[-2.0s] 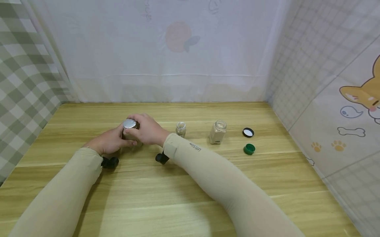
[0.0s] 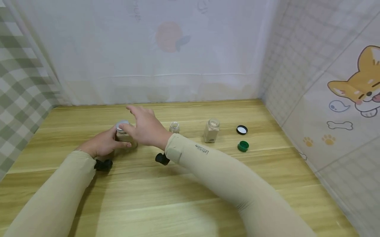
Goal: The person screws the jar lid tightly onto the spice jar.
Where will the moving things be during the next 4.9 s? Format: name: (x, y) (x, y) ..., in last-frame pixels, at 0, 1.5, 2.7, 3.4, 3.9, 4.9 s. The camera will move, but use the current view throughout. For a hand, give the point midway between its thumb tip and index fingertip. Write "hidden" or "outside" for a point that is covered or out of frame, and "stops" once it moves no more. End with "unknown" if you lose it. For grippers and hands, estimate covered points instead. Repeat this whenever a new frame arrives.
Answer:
left hand: (134, 134) (133, 136) (143, 111) (179, 129) (179, 130) (180, 133)
right hand: (125, 115) (233, 118) (246, 148) stops

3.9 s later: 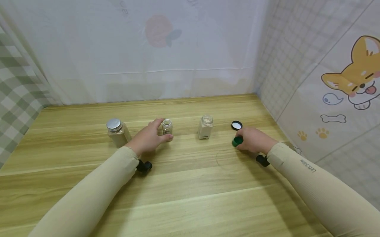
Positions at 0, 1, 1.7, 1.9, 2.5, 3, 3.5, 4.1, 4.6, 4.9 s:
green plastic jar lid: (237, 141) (238, 141) (238, 140) (237, 136) (233, 125) (227, 114) (210, 111) (190, 114) (179, 118) (177, 120)
right hand: (241, 145) (242, 145) (242, 144) (242, 140) (236, 129) (230, 119) (214, 116) (195, 119) (185, 121) (184, 123)

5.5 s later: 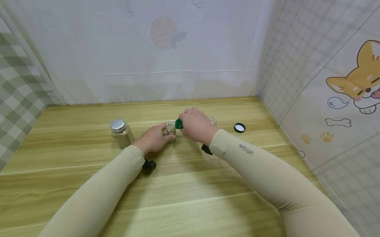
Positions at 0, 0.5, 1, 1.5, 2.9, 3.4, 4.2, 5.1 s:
green plastic jar lid: (179, 124) (179, 123) (178, 122) (177, 122) (173, 122) (172, 123) stops
right hand: (186, 127) (185, 125) (182, 123) (180, 123) (177, 124) (175, 125) (173, 126) (171, 126)

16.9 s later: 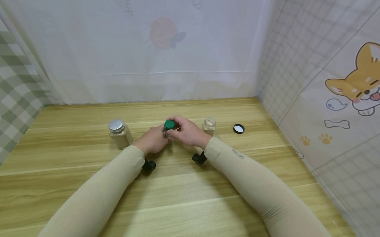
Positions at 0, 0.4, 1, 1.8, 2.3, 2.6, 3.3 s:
right hand: (169, 128) (169, 128) (169, 129) (169, 128) (172, 126) (173, 124) (183, 105)

